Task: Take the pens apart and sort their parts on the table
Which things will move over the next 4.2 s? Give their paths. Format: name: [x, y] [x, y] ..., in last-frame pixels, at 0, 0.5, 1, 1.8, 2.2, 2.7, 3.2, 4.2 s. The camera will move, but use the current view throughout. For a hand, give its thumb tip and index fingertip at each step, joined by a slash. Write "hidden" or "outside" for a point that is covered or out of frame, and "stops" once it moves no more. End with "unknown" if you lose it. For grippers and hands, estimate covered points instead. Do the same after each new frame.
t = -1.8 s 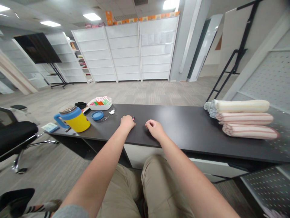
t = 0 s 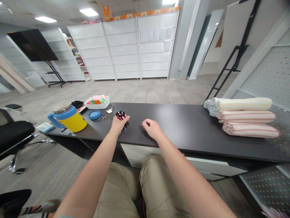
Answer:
bunch of pens: [121, 116] [124, 118] [123, 120] [120, 122] stops
pink and black pen: hidden hidden hidden [158, 123] [188, 123] [196, 127] [204, 130] [199, 129]
left hand: [130, 116]/[127, 117] [126, 122]/[123, 119] [125, 121]/[119, 120] [150, 129]/[148, 131] [149, 130]/[147, 133] stops
right hand: [143, 123]/[143, 127] [143, 123]/[143, 127] [143, 123]/[143, 127] [160, 115]/[157, 120] [186, 120]/[185, 120] [209, 118]/[201, 127] [218, 123]/[210, 130] [219, 120]/[205, 128]

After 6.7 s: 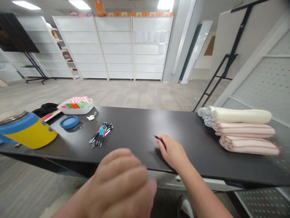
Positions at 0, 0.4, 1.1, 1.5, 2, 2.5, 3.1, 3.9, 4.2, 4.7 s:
pink and black pen: [162, 142] [154, 145] [152, 144] [155, 142] [154, 143] [155, 143] [154, 143] [158, 143] [158, 142] [153, 142]
left hand: [141, 194]/[150, 185] [145, 148]/[148, 144] [146, 143]/[144, 147] [146, 144]/[147, 143] [146, 144]/[146, 144] [146, 143]/[146, 142] [146, 142]/[146, 142] [144, 140]/[144, 140] [143, 141]/[143, 141] [147, 145]/[146, 144]
right hand: [158, 141]/[159, 143] [152, 147]/[154, 148] [152, 146]/[152, 146] [153, 144]/[152, 145] [153, 144]/[153, 146] [153, 144]/[153, 145] [153, 144]/[153, 145] [154, 143]/[154, 143] [156, 142]/[155, 142] [153, 146]/[152, 144]

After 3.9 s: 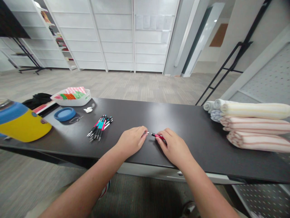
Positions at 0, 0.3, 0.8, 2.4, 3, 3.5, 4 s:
right hand: [158, 138]/[157, 138] [159, 137]/[158, 136] [157, 141]/[155, 139] [185, 131]/[186, 133] [179, 134]/[182, 140] [172, 128]/[177, 132] [174, 130]/[177, 131]

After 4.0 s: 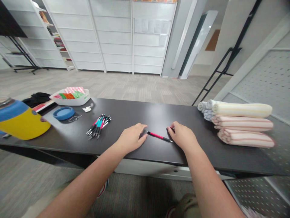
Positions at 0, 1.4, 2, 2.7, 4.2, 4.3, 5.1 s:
pink and black pen: [160, 137] [147, 135] [147, 136] [145, 136] [143, 133] stops
silver pen tip cone: hidden hidden hidden [155, 136] [161, 131] stops
left hand: [147, 135]/[148, 128] [139, 137]/[141, 133] [143, 139]/[144, 136] [141, 137]/[140, 138] [140, 134]/[139, 135] stops
right hand: [169, 128]/[173, 130] [154, 137]/[153, 142] [156, 134]/[161, 144] [154, 139]/[153, 139] [162, 132]/[161, 133] [162, 133]/[161, 133] [168, 129]/[167, 127]

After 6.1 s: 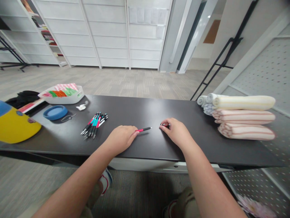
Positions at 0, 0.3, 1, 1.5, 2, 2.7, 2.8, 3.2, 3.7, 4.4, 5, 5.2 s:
small pink and black pen part: [162, 124] [164, 126] [157, 128] [157, 128] [157, 128] [159, 125] [159, 125] stops
silver pen tip cone: [160, 127] [161, 126] [160, 126] [166, 126] hidden hidden hidden [169, 127] [165, 126] [168, 124] stops
right hand: [161, 127]/[161, 125] [164, 128]/[165, 128] [162, 128]/[161, 123] [168, 126]/[168, 127] [160, 130]/[158, 130] [161, 129]/[160, 129] [162, 129]/[163, 131] [171, 128]/[172, 130] [166, 127]/[166, 128] [159, 130]/[157, 126] [167, 129]/[166, 130] [171, 127]/[171, 122]

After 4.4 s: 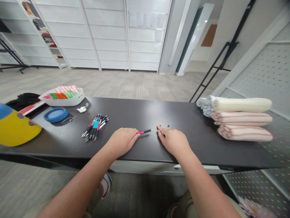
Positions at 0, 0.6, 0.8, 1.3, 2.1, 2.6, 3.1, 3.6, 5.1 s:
pink and black pen: [142, 133] [142, 132] [142, 132] [141, 132] [145, 139] [144, 143] [142, 143] [144, 146] [138, 137]
left hand: [139, 135]/[138, 136] [139, 135]/[138, 136] [139, 135]/[138, 136] [139, 135]/[138, 135] [142, 141]/[141, 140] [140, 146]/[137, 146] [138, 146]/[135, 148] [143, 148]/[138, 150] [134, 139]/[133, 144]
right hand: [159, 132]/[158, 128] [167, 131]/[167, 132] [171, 128]/[172, 124] [169, 128]/[169, 123] [148, 143]/[148, 142] [149, 145]/[148, 146] [150, 147]/[149, 146] [146, 149]/[150, 151] [184, 128]/[181, 132]

